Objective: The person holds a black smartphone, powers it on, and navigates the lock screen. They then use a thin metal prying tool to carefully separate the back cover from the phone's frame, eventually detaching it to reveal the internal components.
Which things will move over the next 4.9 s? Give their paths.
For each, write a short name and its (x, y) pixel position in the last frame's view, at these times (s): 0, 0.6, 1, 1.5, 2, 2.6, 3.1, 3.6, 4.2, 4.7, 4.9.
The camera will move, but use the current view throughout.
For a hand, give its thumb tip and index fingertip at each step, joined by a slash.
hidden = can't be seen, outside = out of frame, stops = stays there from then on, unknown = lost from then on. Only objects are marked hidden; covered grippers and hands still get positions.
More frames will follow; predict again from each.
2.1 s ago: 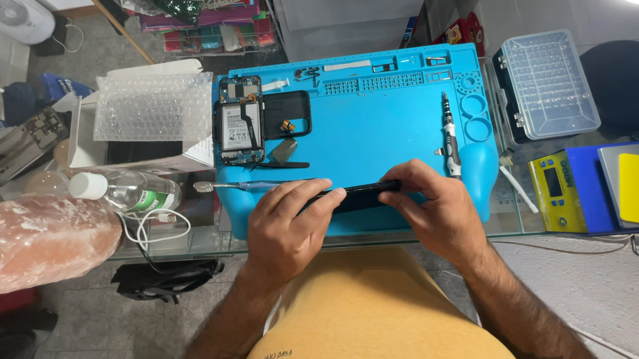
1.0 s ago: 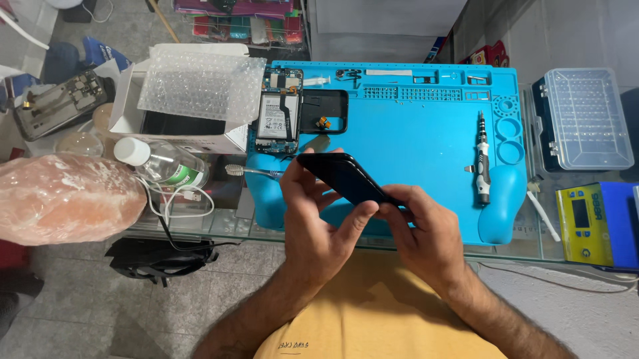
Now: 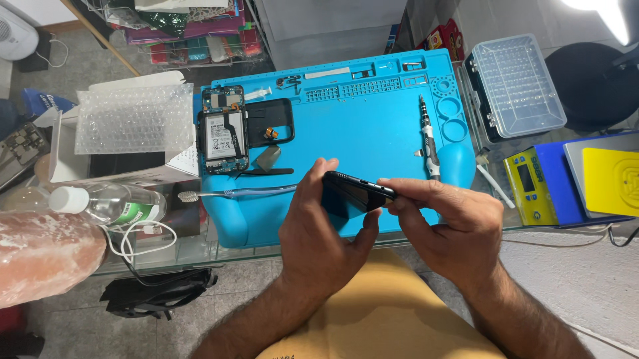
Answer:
black smartphone: (353, 195) (386, 206) (340, 204) (333, 204) (331, 204) (327, 208) (326, 209) (324, 209) (325, 210) stops
left hand: (374, 216)/(324, 171) (378, 214)/(383, 187) (357, 209)/(372, 185) (365, 221)/(365, 190) (362, 215)/(364, 189) (347, 225)/(353, 202) (336, 231)/(314, 207) (337, 237)/(312, 207) (335, 238)/(311, 208) (332, 239)/(310, 210) (332, 242)/(314, 215)
right hand: (396, 200)/(390, 188) (434, 221)/(421, 212) (397, 209)/(389, 204) (387, 200)/(380, 198) (389, 193)/(381, 190) (386, 200)/(375, 199) (388, 206)/(375, 199) (388, 205)/(376, 198) (389, 205)/(379, 198) (385, 206)/(374, 199) (380, 207)/(382, 212)

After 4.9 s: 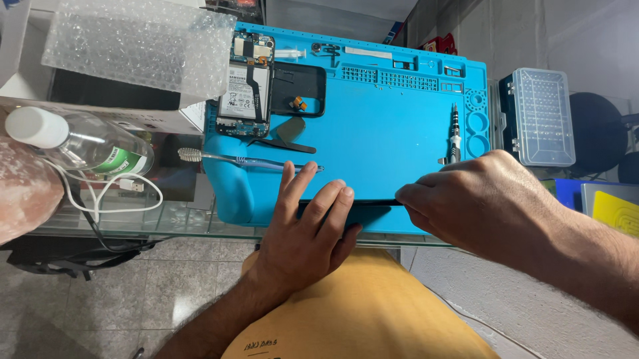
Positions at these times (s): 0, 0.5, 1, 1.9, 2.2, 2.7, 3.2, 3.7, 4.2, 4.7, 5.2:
black smartphone: (356, 203) (341, 201) (321, 201) (454, 175) (451, 168) (458, 162) (458, 159) (414, 176) (427, 181) (434, 174) (444, 183)
left hand: (361, 233)/(352, 202) (358, 230)/(333, 192) (353, 224)/(305, 181) (445, 189)/(470, 174) (451, 202)/(457, 167) (456, 198)/(462, 160) (455, 193)/(455, 157) (434, 199)/(404, 147) (433, 195)/(412, 156) (432, 191)/(422, 156) (426, 186)/(438, 163)
right hand: (414, 207)/(413, 211) (382, 200)/(392, 209) (364, 202)/(362, 209) (454, 183)/(455, 181) (453, 175)/(462, 174) (467, 165)/(471, 164) (467, 164)/(468, 158) (461, 181)/(464, 177) (484, 185)/(476, 176) (483, 179)/(468, 167) (470, 181)/(465, 173)

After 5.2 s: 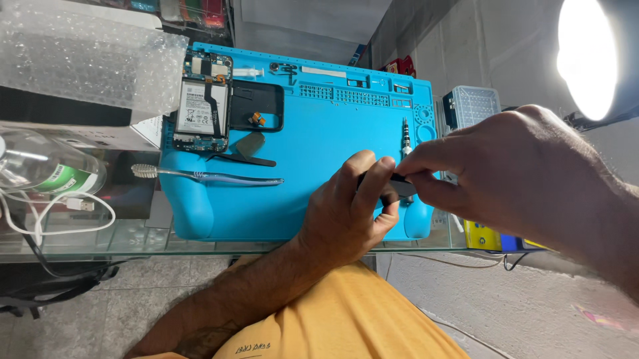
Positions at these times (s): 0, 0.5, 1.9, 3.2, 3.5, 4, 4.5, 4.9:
black smartphone: (395, 186) (370, 191) (359, 202) (343, 189) (339, 188) (339, 193) (333, 193) (332, 192)
left hand: (382, 191)/(387, 168) (390, 201)/(357, 158) (344, 203)/(347, 201) (341, 202)/(348, 193) (343, 201)/(345, 192) (345, 204)/(345, 197) (343, 203)/(347, 197) (338, 199)/(351, 195)
right hand: (417, 184)/(414, 177) (383, 165)/(415, 185) (401, 212)/(388, 200) (385, 201)/(370, 199) (389, 200)/(388, 210) (394, 202)/(390, 209) (388, 193)/(387, 202) (398, 190)/(400, 200)

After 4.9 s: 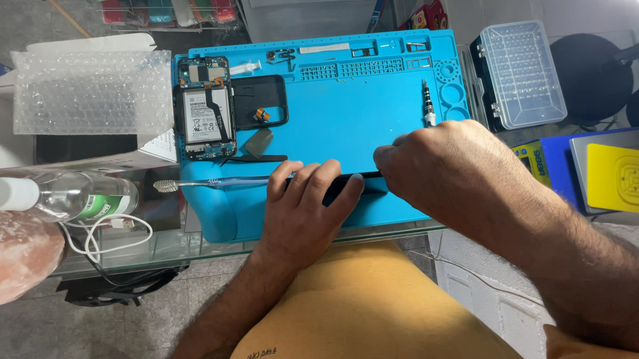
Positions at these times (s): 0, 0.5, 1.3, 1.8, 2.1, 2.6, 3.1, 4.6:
black smartphone: (340, 183) (341, 182) (352, 184) (361, 160) (350, 174) (337, 176) (316, 180) (324, 187)
black phone back cover: hidden hidden hidden hidden (356, 175) (343, 168) (327, 173) (426, 161)
left hand: (348, 190)/(359, 185) (346, 186)/(358, 185) (350, 200)/(353, 187) (376, 210)/(344, 143) (368, 203)/(346, 159) (344, 201)/(339, 154) (301, 188)/(333, 142) (287, 191)/(354, 157)
right hand: (413, 171)/(416, 182) (412, 170)/(425, 185) (403, 193)/(390, 176) (418, 129)/(397, 124) (376, 183)/(372, 131) (351, 191)/(362, 141) (343, 251)/(370, 184) (449, 201)/(463, 161)

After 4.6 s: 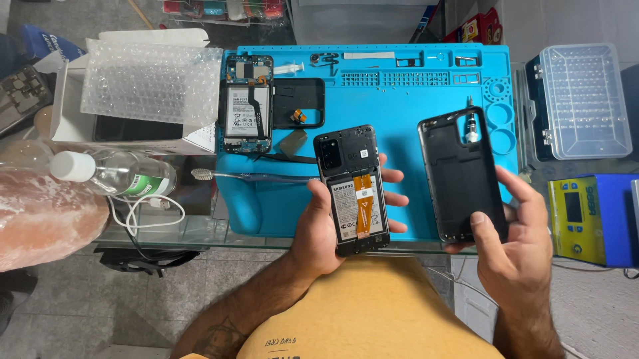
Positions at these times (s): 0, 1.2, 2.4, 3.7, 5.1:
black smartphone: (351, 189) (385, 166) (392, 174) (244, 279) (279, 240)
black phone back cover: (461, 177) (528, 166) (504, 155) (228, 210) (318, 257)
bubble wrap pouch: (150, 83) (150, 83) (150, 83) (150, 83) (381, 154)
left hand: (315, 189)/(386, 164) (383, 171)/(395, 151) (398, 192)/(369, 158) (221, 285)/(226, 251) (260, 255)/(263, 228)
right hand: (482, 221)/(503, 181) (521, 235)/(521, 240) (504, 220)/(503, 214) (285, 282)/(286, 273) (405, 214)/(395, 177)

